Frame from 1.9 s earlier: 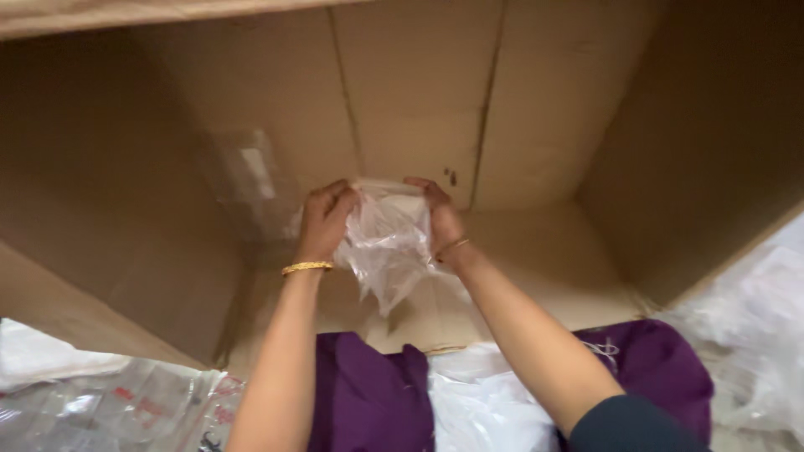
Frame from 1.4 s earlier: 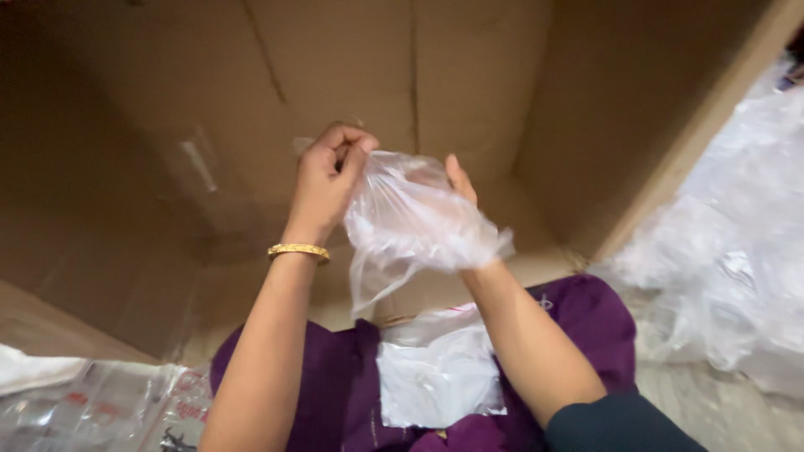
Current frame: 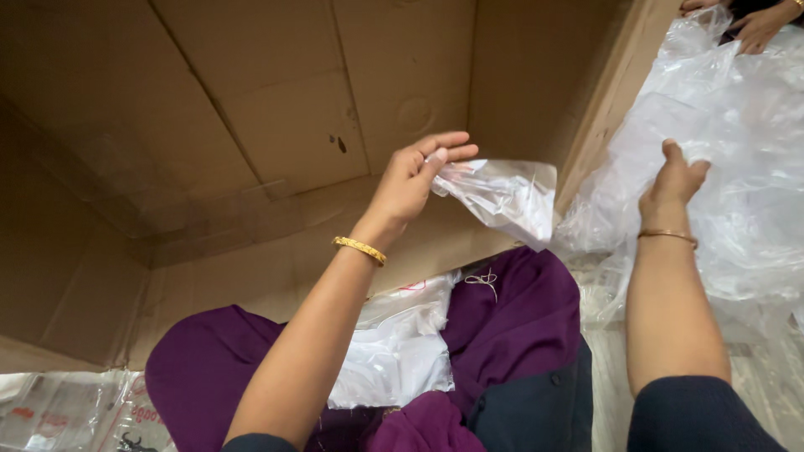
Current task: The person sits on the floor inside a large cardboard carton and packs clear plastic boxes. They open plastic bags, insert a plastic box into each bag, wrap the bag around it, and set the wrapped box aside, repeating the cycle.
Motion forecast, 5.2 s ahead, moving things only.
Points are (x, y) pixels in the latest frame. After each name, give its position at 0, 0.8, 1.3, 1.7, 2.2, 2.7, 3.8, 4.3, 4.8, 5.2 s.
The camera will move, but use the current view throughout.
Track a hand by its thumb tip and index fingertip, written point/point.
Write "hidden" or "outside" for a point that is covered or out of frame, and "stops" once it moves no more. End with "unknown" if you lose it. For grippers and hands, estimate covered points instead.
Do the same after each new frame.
clear plastic bag: (502, 195) (445, 189) (405, 212) (320, 228) (373, 249) (394, 276) (380, 243) (390, 246) (442, 196) (542, 199)
clear plastic box: (261, 207) (261, 207) (261, 207) (261, 207) (320, 201) (358, 238) (361, 221) (377, 234) (450, 181) (554, 164)
left hand: (446, 151)/(466, 138) (428, 168)/(434, 164) (333, 203)/(336, 215) (278, 214)/(272, 205) (319, 213)/(321, 209) (343, 233)/(346, 234) (351, 202)/(353, 215) (359, 214)/(374, 226) (415, 158)/(414, 166) (487, 129)/(478, 144)
right hand: (665, 134)/(707, 133) (452, 170)/(446, 167) (462, 176)/(454, 188) (332, 186)/(325, 177) (367, 211)/(364, 205) (390, 234)/(390, 226) (407, 198)/(394, 188) (414, 209)/(402, 215) (487, 156)/(467, 148) (544, 150)/(521, 140)

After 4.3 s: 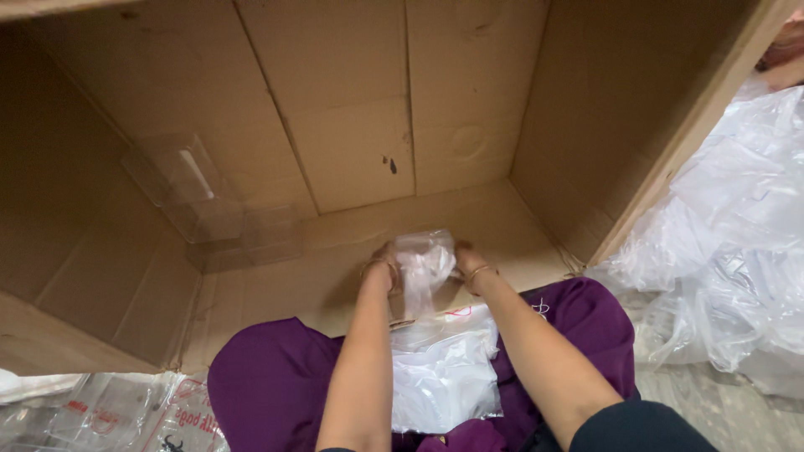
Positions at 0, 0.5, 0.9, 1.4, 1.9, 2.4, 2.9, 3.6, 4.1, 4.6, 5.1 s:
clear plastic bag: (422, 267) (480, 222) (587, 233) (646, 241) (563, 294) outside hidden hidden hidden hidden hidden
clear plastic bag: hidden hidden hidden hidden hidden hidden hidden hidden hidden (434, 370) (455, 300)
clear plastic box: (423, 257) (507, 213) (627, 208) (702, 213) (614, 274) outside hidden hidden hidden hidden hidden
left hand: (394, 233)/(407, 246) (456, 184)/(453, 191) (537, 163)/(526, 176) (585, 167)/(573, 169) (566, 195)/(558, 195) (477, 319)/(474, 266) (475, 310)/(475, 266) (269, 235)/(262, 223) (283, 227)/(291, 234) (295, 232)/(306, 236) (340, 244)/(358, 261)
right hand: (450, 233)/(436, 237) (529, 186)/(509, 178) (590, 186)/(567, 174) (632, 188)/(608, 177) (654, 206)/(629, 201) outside (595, 292)/(594, 257) (637, 275)/(641, 254) (462, 343)/(455, 323) (435, 371)/(431, 362) (465, 261)/(453, 269)

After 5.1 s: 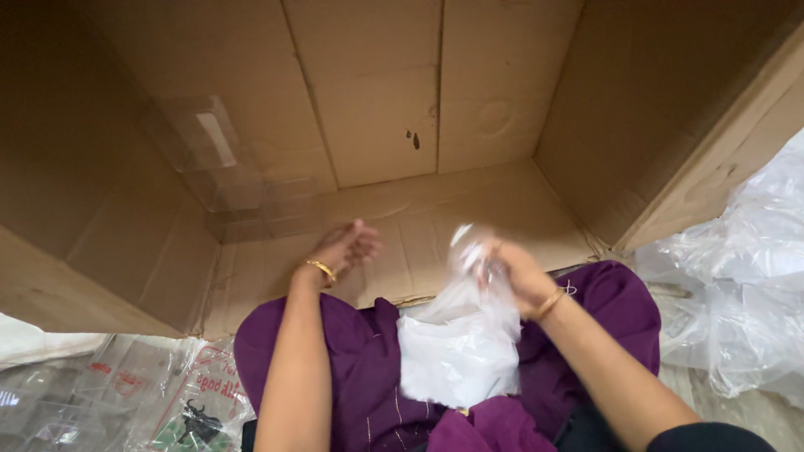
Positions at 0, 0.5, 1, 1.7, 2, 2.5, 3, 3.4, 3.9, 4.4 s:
clear plastic bag: (475, 279) (395, 216) (380, 276) (387, 278) (387, 255) (329, 216) (273, 194) (377, 180) (510, 226) (551, 286)
clear plastic box: (199, 136) (199, 136) (199, 136) (199, 136) (199, 136) (199, 136) (236, 146) (369, 163) (506, 195) (566, 257)
left hand: (357, 221)/(373, 239) (276, 211)/(317, 216) (355, 215)/(368, 214) (347, 205)/(354, 197) (345, 204)/(358, 207) (262, 187)/(264, 190) (199, 144)/(195, 143) (328, 138)/(346, 150) (458, 134)/(456, 162) (484, 209)/(479, 211)
right hand: (486, 241)/(474, 248) (422, 180)/(419, 183) (355, 323)/(344, 314) (385, 202)/(384, 201) (380, 180)/(377, 179) (353, 135)/(348, 135) (284, 130)/(263, 108) (410, 131)/(397, 120) (540, 167)/(497, 161) (629, 232)/(590, 214)

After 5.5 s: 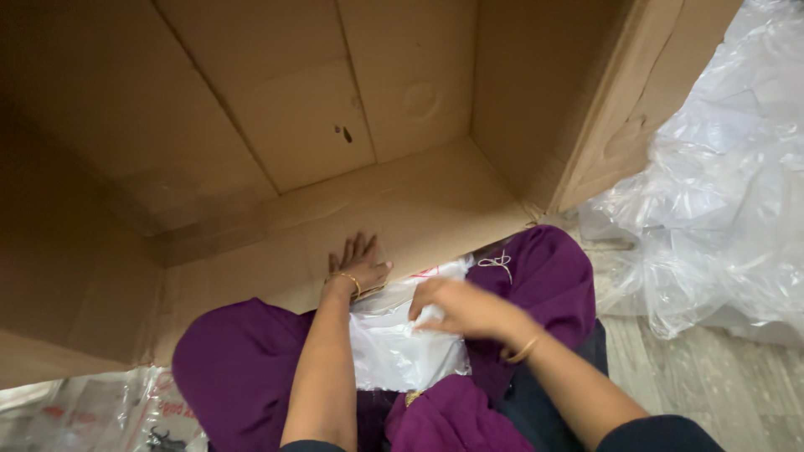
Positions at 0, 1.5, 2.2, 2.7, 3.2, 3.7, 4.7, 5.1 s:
clear plastic bag: hidden (407, 203) (332, 275) (303, 289) (302, 272) (281, 255) (369, 242) (402, 253)
clear plastic box: (229, 217) (229, 217) (229, 217) (229, 217) (229, 217) (248, 224) (361, 210) (398, 231)
left hand: (389, 267)/(373, 235) (312, 206)/(351, 250) (350, 198)/(351, 179) (318, 187)/(317, 183) (252, 224)/(257, 233) (233, 217)/(224, 226) (344, 226)/(338, 215) (367, 219)/(372, 209)
right hand: (427, 325)/(419, 311) (461, 168)/(446, 160) (329, 192)/(339, 153) (341, 191)/(355, 204) (341, 174)/(339, 188) (288, 222)/(274, 203) (397, 223)/(390, 193) (424, 205)/(422, 205)

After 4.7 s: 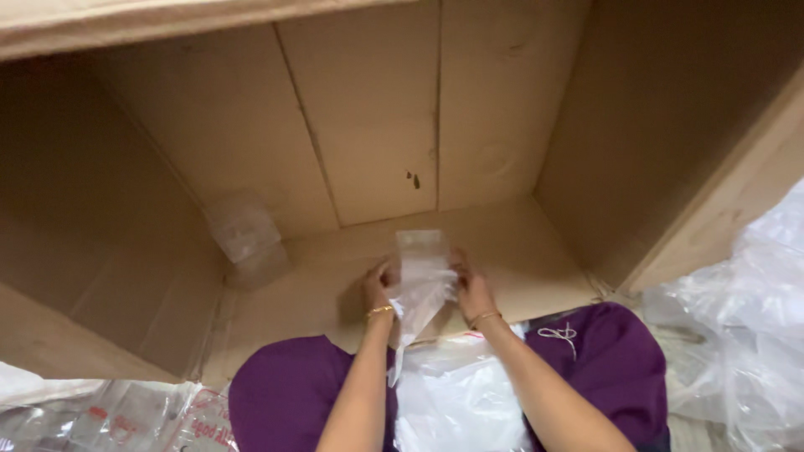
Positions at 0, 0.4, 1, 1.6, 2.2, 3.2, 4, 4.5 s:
clear plastic bag: (421, 289) (456, 307) (495, 304) (522, 357) outside hidden hidden hidden
clear plastic bag: hidden hidden hidden hidden hidden hidden (450, 263) (426, 319)
clear plastic box: (421, 257) (459, 287) (495, 290) (536, 335) outside hidden hidden hidden
left hand: (397, 268)/(393, 256) (425, 267)/(430, 257) (452, 262)/(448, 263) (489, 297)/(486, 279) (467, 340)/(459, 291) (350, 260)/(364, 261) (381, 254)/(425, 273) (411, 269)/(417, 259)
right hand: (453, 275)/(450, 244) (486, 262)/(483, 261) (521, 264)/(498, 270) (585, 301)/(544, 297) outside (460, 417)/(451, 393) (453, 318)/(441, 298) (429, 249)/(436, 210)

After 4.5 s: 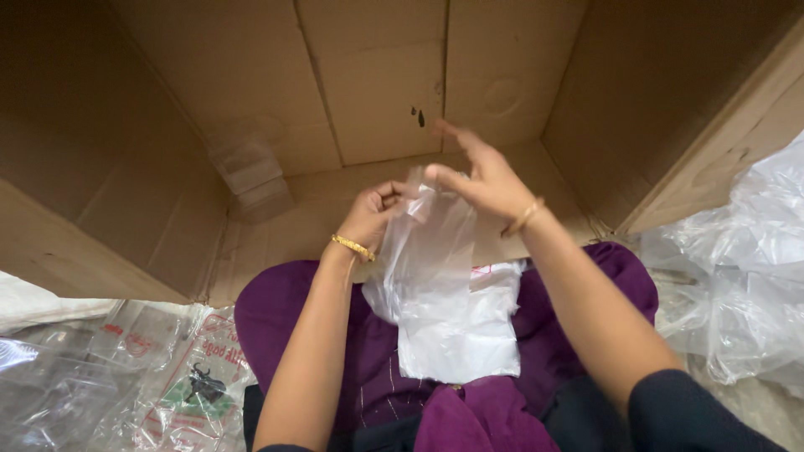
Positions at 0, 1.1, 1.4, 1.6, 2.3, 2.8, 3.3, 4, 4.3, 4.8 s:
clear plastic bag: (425, 251) (382, 240) (310, 223) (304, 215) (429, 228) (453, 249) (539, 228) (591, 232) (606, 233) (592, 261)
clear plastic box: (246, 162) (246, 162) (246, 162) (250, 158) (426, 201) (453, 228) (544, 197) (606, 185) (628, 180) (636, 190)
left hand: (411, 204)/(418, 195) (319, 211)/(318, 222) (248, 179)/(224, 152) (246, 164)/(222, 137) (394, 192)/(395, 178) (421, 201)/(429, 219) (512, 198)/(505, 196) (563, 197)/(560, 193) (588, 207)/(581, 193) (605, 193)/(591, 198)
right hand: (430, 178)/(439, 138) (421, 169)/(417, 179) (310, 179)/(302, 174) (321, 180)/(307, 171) (462, 193)/(451, 172) (479, 212)/(472, 214) (577, 191)/(552, 174) (637, 204)/(621, 172) (650, 204)/(628, 170) (650, 215)/(602, 183)

